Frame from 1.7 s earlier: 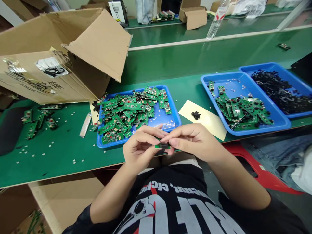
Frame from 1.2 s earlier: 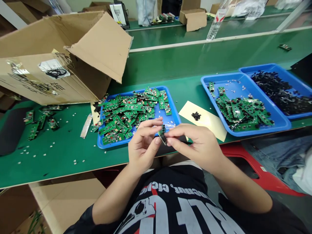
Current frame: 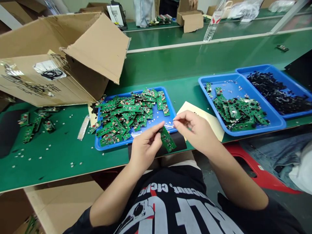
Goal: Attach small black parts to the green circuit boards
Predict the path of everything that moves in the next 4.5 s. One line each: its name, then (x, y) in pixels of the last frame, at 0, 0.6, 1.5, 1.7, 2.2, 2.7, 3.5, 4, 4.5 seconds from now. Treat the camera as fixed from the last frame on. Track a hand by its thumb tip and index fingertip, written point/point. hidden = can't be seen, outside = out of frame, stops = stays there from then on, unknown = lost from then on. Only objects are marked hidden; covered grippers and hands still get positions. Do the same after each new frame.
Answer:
green circuit board: (167, 139) (177, 137) hidden hidden hidden hidden hidden hidden hidden
green circuit board: hidden hidden hidden hidden hidden (145, 117) (160, 143) (161, 143) (163, 140)
black tape strip: hidden (188, 134) hidden hidden hidden hidden (169, 130) (169, 126) (174, 160)
left hand: (159, 135)/(165, 123) (168, 134)/(177, 124) (148, 120)/(148, 114) (150, 120)/(150, 116) (147, 125)/(146, 126) (142, 122)/(145, 122) (165, 144)/(165, 137) (166, 137)/(164, 140) (166, 137)/(165, 139)
right hand: (174, 126)/(173, 124) (179, 141)/(181, 129) (241, 108)/(238, 106) (218, 118)/(216, 116) (188, 135)/(184, 133) (181, 141)/(177, 140) (173, 134)/(167, 131) (172, 136)/(164, 126) (171, 143)/(162, 129)

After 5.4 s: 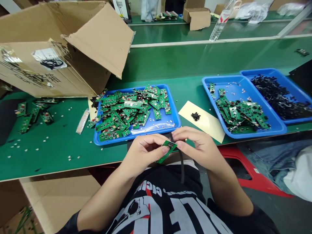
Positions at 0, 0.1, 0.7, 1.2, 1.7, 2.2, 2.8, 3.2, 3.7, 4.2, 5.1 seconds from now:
green circuit board: (167, 151) (167, 151) (163, 148) (167, 149) (166, 148) (161, 144) (167, 137) (164, 138) (166, 136) (165, 137) (166, 139)
black tape strip: (181, 161) (173, 141) (192, 139) (167, 135) (166, 134) (165, 132) (173, 128) (180, 124) (170, 137) (186, 152) (167, 133)
left hand: (173, 149)/(169, 154) (173, 148)/(170, 151) (167, 139)/(165, 135) (169, 141)/(172, 133) (166, 137)/(168, 134) (162, 133)/(164, 141) (169, 136)/(169, 144) (168, 145)/(172, 130) (159, 137)/(167, 134) (159, 139)/(161, 133) (166, 144)/(167, 130)
right hand: (178, 142)/(174, 143) (175, 144)/(171, 144) (181, 138)/(176, 139) (175, 139)/(173, 144) (173, 138)/(170, 138) (174, 136)/(168, 132) (176, 135)/(164, 124) (250, 111)/(268, 61) (172, 139)/(164, 132) (171, 141)/(164, 134) (170, 137)/(166, 141)

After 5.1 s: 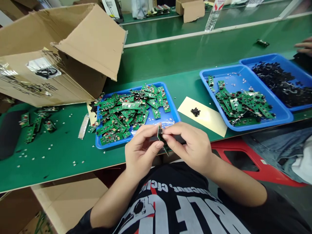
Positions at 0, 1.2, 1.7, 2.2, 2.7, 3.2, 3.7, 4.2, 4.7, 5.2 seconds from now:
green circuit board: (163, 139) (161, 147) (166, 141) (158, 140) (158, 143) (163, 152) (160, 153) (158, 123) (162, 122) (169, 131)
black tape strip: (163, 133) (187, 143) (187, 135) (189, 134) (188, 139) (187, 137) (184, 136) (155, 126) hidden hidden
left hand: (164, 144)/(163, 130) (165, 144)/(173, 145) (163, 147)/(172, 137) (150, 143)/(155, 139) (154, 144)/(159, 146) (159, 152)/(164, 157) (162, 157)/(160, 155) (143, 127)/(156, 111) (160, 123)/(166, 109) (162, 125)/(166, 112)
right hand: (166, 137)/(163, 141) (204, 111)/(196, 110) (175, 143)/(172, 145) (172, 143)/(169, 146) (172, 139)/(172, 145) (170, 146)/(172, 150) (165, 149)/(166, 153) (162, 128)/(156, 133) (167, 120)/(164, 126) (171, 119)/(168, 126)

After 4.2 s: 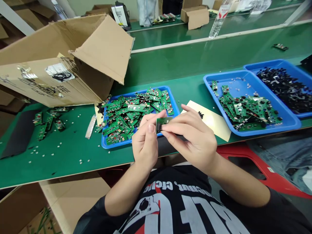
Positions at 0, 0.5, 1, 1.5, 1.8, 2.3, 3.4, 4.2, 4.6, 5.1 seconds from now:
green circuit board: (163, 125) (167, 124) (173, 133) (171, 137) (165, 131) (171, 134) hidden hidden hidden hidden
green circuit board: hidden hidden hidden hidden hidden hidden hidden (157, 125) (158, 132) (159, 135)
black tape strip: (161, 127) hidden hidden hidden (201, 100) (191, 135) hidden (174, 122) (176, 123) (174, 128)
left hand: (149, 128)/(162, 113) (165, 125)/(171, 112) (167, 127)/(171, 114) (166, 127)/(171, 119) (157, 124)/(158, 113) (162, 125)/(165, 123) (155, 110)/(161, 110) (157, 129)/(152, 122) (152, 134)/(157, 135) (159, 140)/(160, 125)
right hand: (167, 130)/(161, 134) (172, 122)/(169, 128) (176, 121)/(173, 128) (173, 121)/(171, 132) (197, 108)/(197, 103) (181, 141)/(182, 130) (220, 112)/(222, 102) (173, 132)/(173, 118) (171, 138)/(176, 117) (170, 142)/(171, 123)

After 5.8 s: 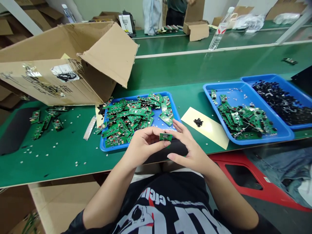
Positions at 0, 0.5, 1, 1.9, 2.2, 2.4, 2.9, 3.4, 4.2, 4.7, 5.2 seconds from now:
green circuit board: (166, 138) (171, 157) (167, 148) (169, 154) (170, 149) (173, 151) (175, 146) (178, 146) (175, 144) (173, 145) (175, 142)
left hand: (172, 145)/(165, 142) (176, 163)/(168, 157) (173, 144)/(166, 139) (177, 149)/(175, 137) (174, 145)/(174, 135) (175, 144)/(176, 136) (175, 139)/(175, 131) (178, 139)/(178, 131) (174, 135)/(174, 133) (171, 133)/(174, 131) (174, 133)/(174, 129)
right hand: (168, 157)/(165, 132) (184, 137)/(175, 129) (181, 135)/(176, 133) (181, 135)/(175, 120) (184, 138)/(178, 123) (180, 142)/(173, 138) (183, 136)/(177, 137) (181, 136)/(176, 138) (177, 135)/(172, 135) (179, 135)/(171, 134) (177, 132)/(173, 134)

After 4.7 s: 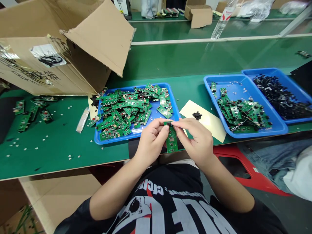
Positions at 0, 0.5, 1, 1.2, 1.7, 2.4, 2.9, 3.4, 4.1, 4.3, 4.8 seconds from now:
green circuit board: (171, 138) (174, 135) (170, 137) (169, 145) (165, 147) (169, 128) (170, 132) (171, 131) (169, 134) (168, 135) (168, 137)
black tape strip: (170, 124) (170, 122) (171, 123) (172, 129) (172, 131) (178, 112) (185, 123) (178, 132) (174, 135) (173, 136) (172, 138)
left hand: (170, 126)/(173, 124) (172, 126)/(173, 122) (172, 127)/(171, 127) (174, 131)/(172, 132) (174, 134)/(173, 137) (170, 133)/(173, 127) (174, 137)/(176, 127) (176, 139)/(170, 130) (164, 133)/(165, 134) (163, 134)/(162, 134) (167, 136)/(164, 135)
right hand: (178, 127)/(169, 127) (176, 125)/(171, 127) (177, 124)/(170, 117) (178, 129)/(174, 130) (177, 129)/(173, 131) (173, 135)/(169, 124) (177, 131)/(175, 126) (183, 136)/(180, 136) (179, 141)/(173, 135) (177, 139)/(175, 137) (174, 139)/(172, 138)

